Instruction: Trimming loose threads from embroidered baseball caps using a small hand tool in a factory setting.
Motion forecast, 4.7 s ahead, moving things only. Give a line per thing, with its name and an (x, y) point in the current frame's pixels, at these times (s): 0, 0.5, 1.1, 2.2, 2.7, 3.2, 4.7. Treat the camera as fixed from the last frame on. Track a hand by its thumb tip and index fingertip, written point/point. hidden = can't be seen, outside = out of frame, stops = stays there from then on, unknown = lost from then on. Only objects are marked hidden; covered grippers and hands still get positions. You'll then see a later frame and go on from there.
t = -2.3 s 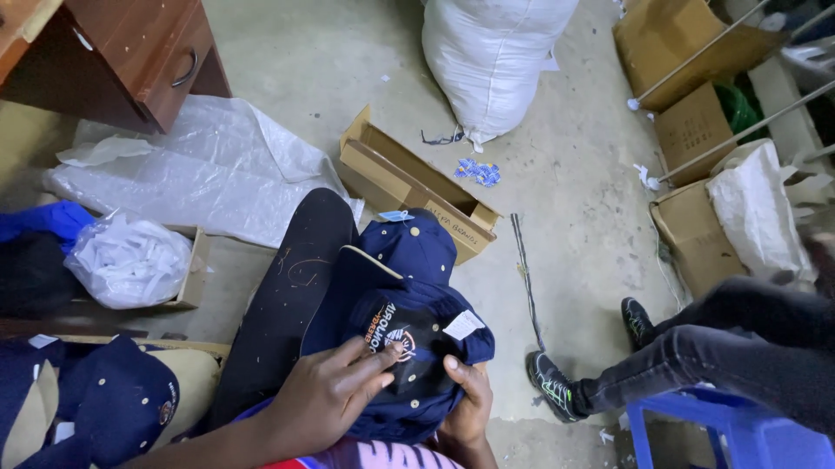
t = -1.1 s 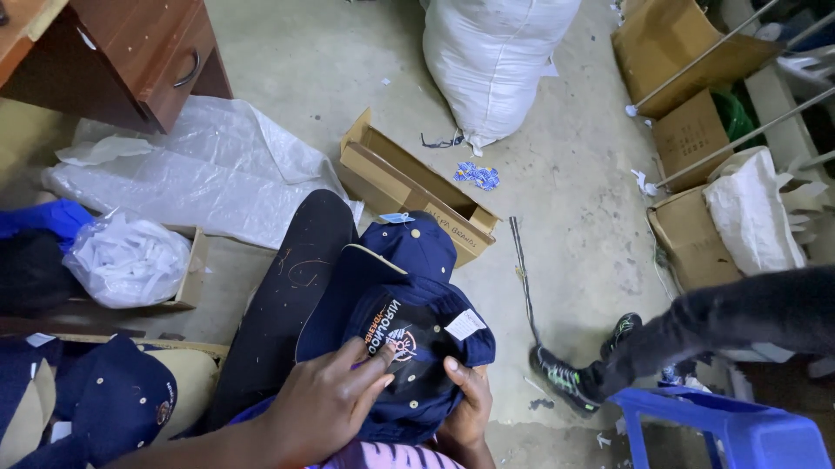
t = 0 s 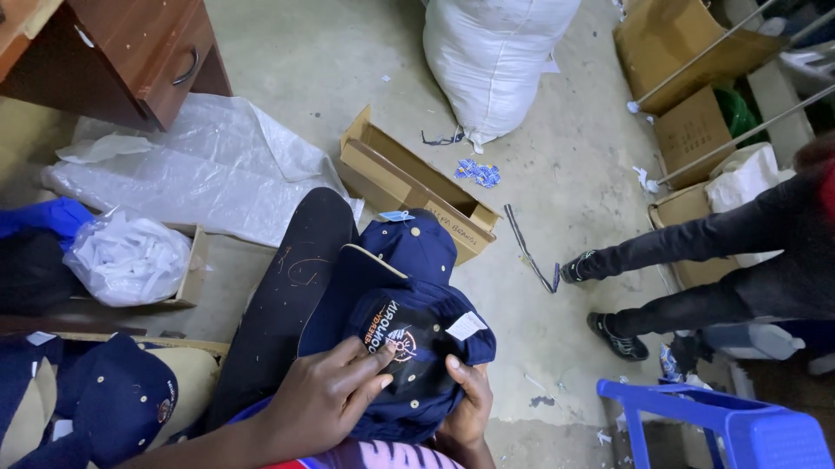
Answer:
left hand: (386, 379)/(395, 347) (387, 381)/(397, 351) (390, 379)/(398, 349) (385, 378)/(394, 351) (386, 378)/(395, 352) (389, 385)/(403, 360) (378, 360)/(371, 336)
right hand: (451, 360)/(455, 315) (450, 359)/(452, 314) (451, 360)/(456, 314) (450, 359)/(454, 313) (450, 359)/(453, 315) (450, 359)/(452, 315) (435, 354)/(438, 307)

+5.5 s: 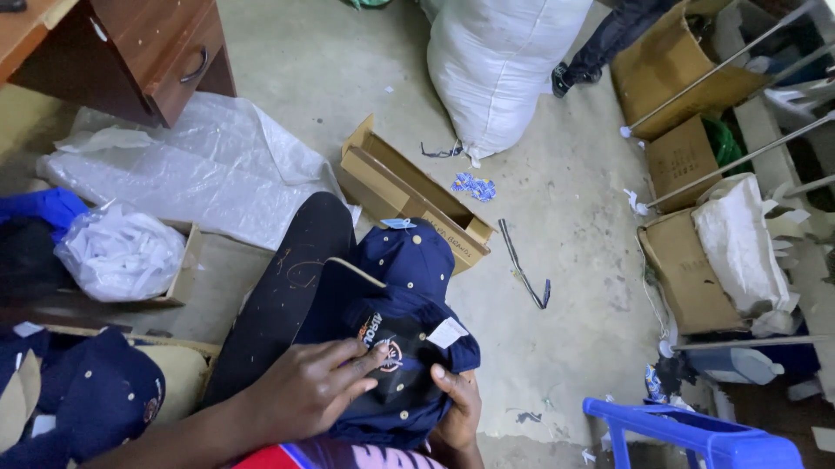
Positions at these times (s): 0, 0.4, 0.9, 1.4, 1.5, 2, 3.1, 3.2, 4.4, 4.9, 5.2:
navy embroidered baseball cap with tan brim: (394, 352) (393, 352) (395, 355) (395, 354) (395, 354) (393, 354) (394, 350) (387, 346) (377, 354) stops
small purple thread snips: (370, 363) (371, 366) (370, 369) (374, 368) (374, 368) (371, 366) (341, 368) (324, 393) (344, 359) (351, 359) (354, 355)
left hand: (373, 382)/(387, 350) (373, 384)/(387, 351) (378, 384)/(392, 350) (373, 381)/(392, 350) (374, 381)/(394, 351) (371, 380)/(391, 351) (365, 377)/(379, 327) (367, 408)/(385, 387) (346, 367)/(358, 330) (343, 370)/(355, 337) (349, 369)/(359, 339)

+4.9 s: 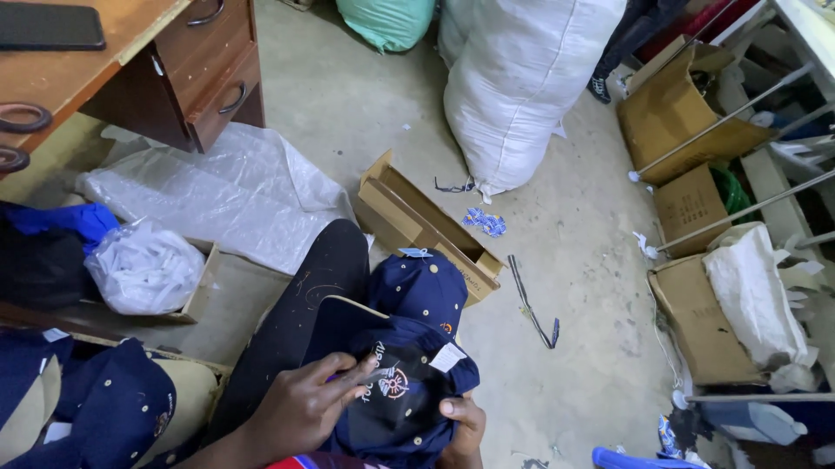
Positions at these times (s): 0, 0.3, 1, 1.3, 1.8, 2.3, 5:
small purple thread snips: (369, 379) (372, 376) (357, 378) (360, 378) (362, 375) (356, 374) (353, 386)
left hand: (360, 389)/(375, 358) (366, 390)/(378, 360) (356, 391)/(378, 368) (357, 385)/(380, 366) (356, 385)/(382, 367) (358, 379)/(377, 367) (346, 391)/(364, 373)
right hand: (443, 400)/(437, 357) (442, 406)/(432, 356) (438, 407)/(421, 357) stops

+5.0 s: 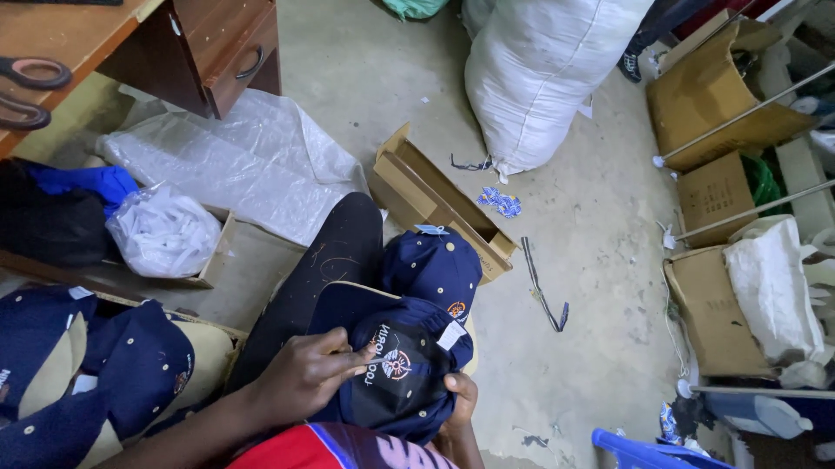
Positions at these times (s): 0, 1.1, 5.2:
navy embroidered baseball cap with tan brim: (393, 360) (401, 345) (389, 337)
small purple thread snips: (367, 362) (328, 362) (357, 347)
left hand: (360, 366)/(378, 350) (352, 384)/(382, 331) (361, 359)/(371, 339)

